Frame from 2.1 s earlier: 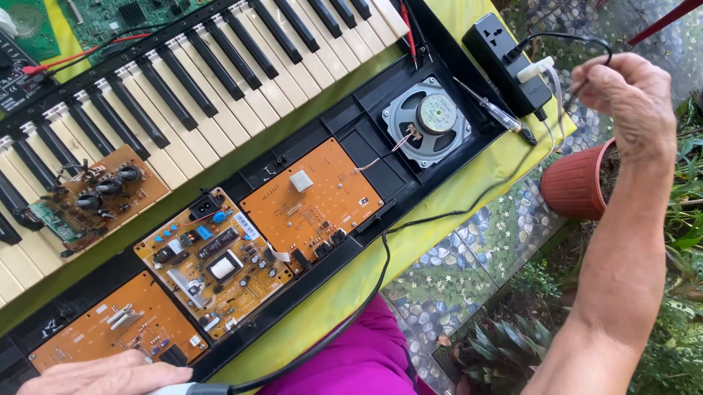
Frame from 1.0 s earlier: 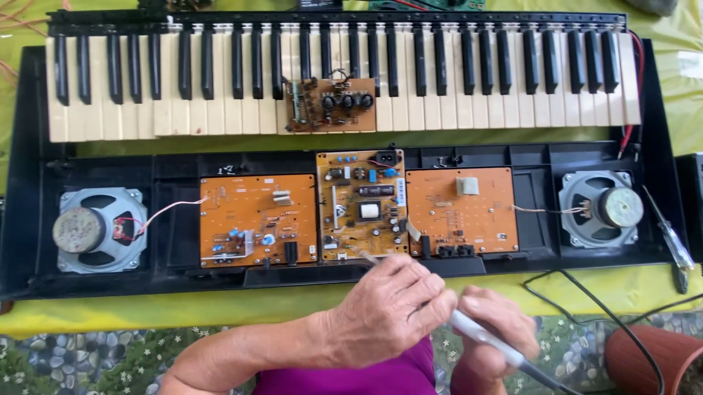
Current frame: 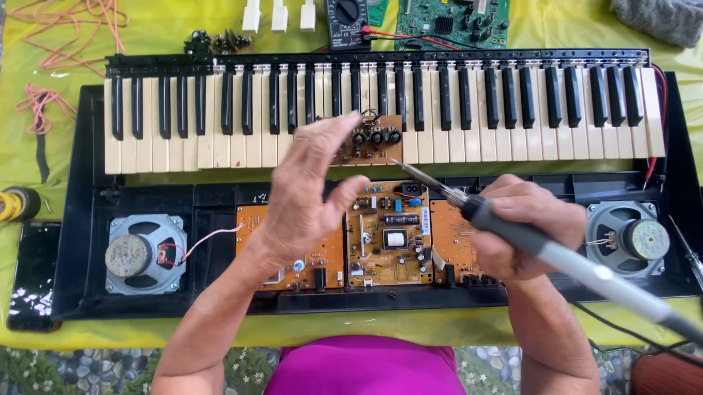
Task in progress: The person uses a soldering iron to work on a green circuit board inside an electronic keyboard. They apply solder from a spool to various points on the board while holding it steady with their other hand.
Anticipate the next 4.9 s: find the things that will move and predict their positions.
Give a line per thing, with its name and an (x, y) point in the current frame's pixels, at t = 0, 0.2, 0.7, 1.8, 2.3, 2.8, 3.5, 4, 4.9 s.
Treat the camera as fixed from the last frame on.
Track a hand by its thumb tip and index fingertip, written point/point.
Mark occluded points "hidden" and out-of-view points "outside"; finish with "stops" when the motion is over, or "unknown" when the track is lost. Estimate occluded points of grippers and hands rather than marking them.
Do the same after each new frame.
gray and white corded soldering iron: (555, 255) (545, 239) (469, 219) (498, 174) (532, 163) (540, 158) (526, 157) (522, 157) (509, 167)
green and tan circuit board: (389, 233) (389, 233) (389, 233) (392, 234) (409, 237) (412, 247) (408, 243) (406, 242) (397, 244)
left hand: (371, 177)/(356, 122) (349, 164)/(351, 132) (361, 193)/(363, 186) (371, 213)/(383, 188) (387, 223)/(397, 214) (388, 242)/(418, 203) (393, 239)/(419, 199) (391, 238)/(413, 199) (371, 236)/(376, 205)
right hand: (480, 240)/(494, 203) (467, 236)/(478, 200) (411, 205)/(419, 182) (448, 156)/(453, 151) (483, 145)/(479, 140) (493, 139)/(488, 139) (478, 141)/(476, 140) (477, 143)/(473, 141) (467, 139)/(466, 147)

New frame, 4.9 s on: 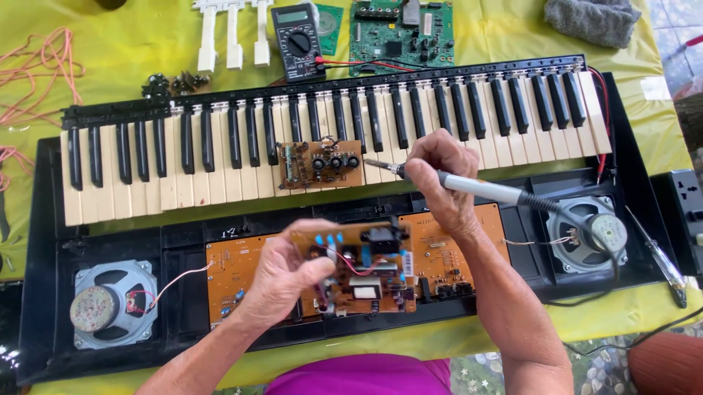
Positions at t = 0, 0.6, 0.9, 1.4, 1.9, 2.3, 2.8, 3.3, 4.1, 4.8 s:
gray and white corded soldering iron: (456, 182) (442, 222) (430, 224) (425, 218) (428, 206) (507, 172) (503, 175) (485, 181) (464, 180) (455, 190)
green and tan circuit board: (360, 267) (362, 282) (361, 288) (343, 266) (358, 252) (333, 226) (363, 255) stops
left hand: (332, 263)/(335, 230) (343, 218)/(374, 190) (368, 224)/(396, 209) (354, 249)/(377, 202) (334, 211)/(361, 182) (276, 193)/(310, 168) (327, 216)/(350, 198) (325, 212)/(346, 196) (326, 202)/(348, 204) (327, 200)/(347, 202)
right hand: (412, 159)/(415, 166) (391, 218)/(371, 168) (380, 240)/(367, 222) (370, 232)/(378, 218) (384, 184)/(382, 180) (518, 159)/(456, 149) (509, 154)/(447, 159) (478, 163)/(432, 173) (450, 151)/(415, 169) (439, 173)/(403, 173)

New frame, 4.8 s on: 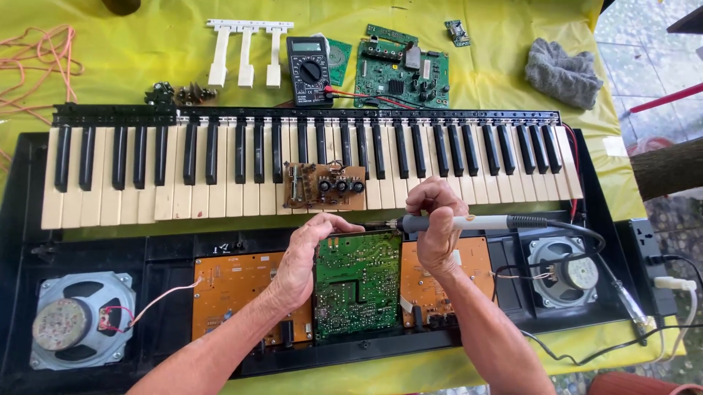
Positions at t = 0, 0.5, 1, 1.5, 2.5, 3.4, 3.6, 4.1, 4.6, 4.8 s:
gray and white corded soldering iron: (459, 223) (439, 213) (462, 187) (427, 242) (404, 264) (412, 255) stops
right hand: (448, 206)/(408, 203) (413, 206)/(390, 200) (434, 192)/(419, 189) (380, 245)/(381, 234) (362, 253)/(365, 248) (370, 246)/(373, 242) stops

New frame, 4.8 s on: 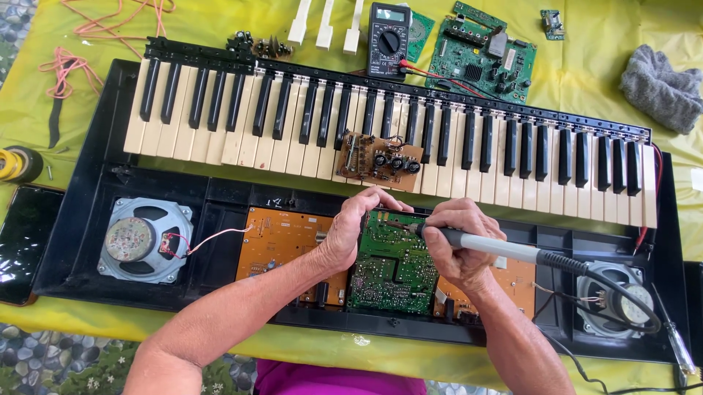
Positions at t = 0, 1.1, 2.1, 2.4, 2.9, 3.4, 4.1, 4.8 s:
gray and white corded soldering iron: (471, 242) (466, 252) (470, 251) (467, 247) (477, 241) (466, 254) (469, 266) (474, 261)
right hand: (428, 227)/(430, 224) (425, 233)/(429, 230) (425, 235)/(429, 228) (424, 232)/(429, 226) (435, 225)/(438, 223) (421, 231)/(426, 231) (427, 231)/(433, 240) (429, 226)/(435, 237)

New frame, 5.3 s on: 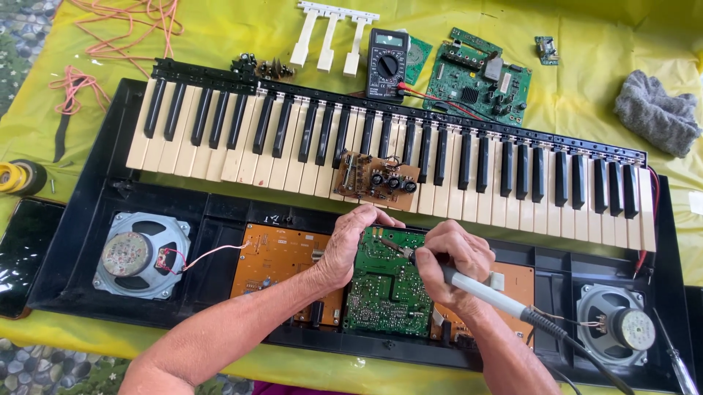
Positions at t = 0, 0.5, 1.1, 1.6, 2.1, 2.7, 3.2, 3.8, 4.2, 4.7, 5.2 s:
gray and white corded soldering iron: (461, 281) (464, 277) (473, 275) (471, 274) (470, 277) (469, 276) (465, 276) (467, 277) (473, 269) (450, 249) (453, 250)
left hand: (377, 211)/(395, 224) (378, 212)/(394, 225) (377, 212)/(394, 225) (376, 212)/(393, 224) (378, 213)/(395, 226) (378, 213)/(395, 226) (378, 213)/(394, 225) (378, 213)/(394, 225) (379, 214)/(395, 226) (381, 222)/(395, 225) outside
right hand: (419, 243)/(425, 256) (422, 241)/(427, 254) (430, 240)/(434, 254) (430, 240)/(435, 254) (428, 240)/(433, 256) (426, 241)/(432, 258) (424, 239)/(430, 257) (425, 242)/(431, 260) (430, 243)/(438, 259) (404, 256)/(418, 261) (412, 259)/(421, 271)

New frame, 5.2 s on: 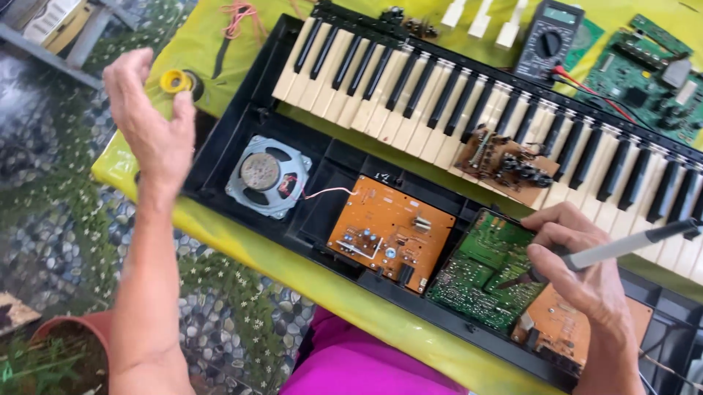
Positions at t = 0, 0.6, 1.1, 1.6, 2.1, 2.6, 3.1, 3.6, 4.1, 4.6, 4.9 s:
black smartphone: (198, 142) (189, 137) (186, 141) (184, 144) (174, 135) (175, 135) (176, 134) (177, 134) (176, 135) (181, 143) (190, 127)
left hand: (182, 100)/(160, 65) (207, 149)/(175, 114) (208, 149)/(164, 104) (203, 158)/(171, 113) (205, 153)/(160, 114) (197, 157)/(158, 115) (197, 157)/(162, 115) (193, 156)/(161, 115) (198, 156)/(159, 114) (198, 159)/(159, 112) (209, 125)/(176, 96)

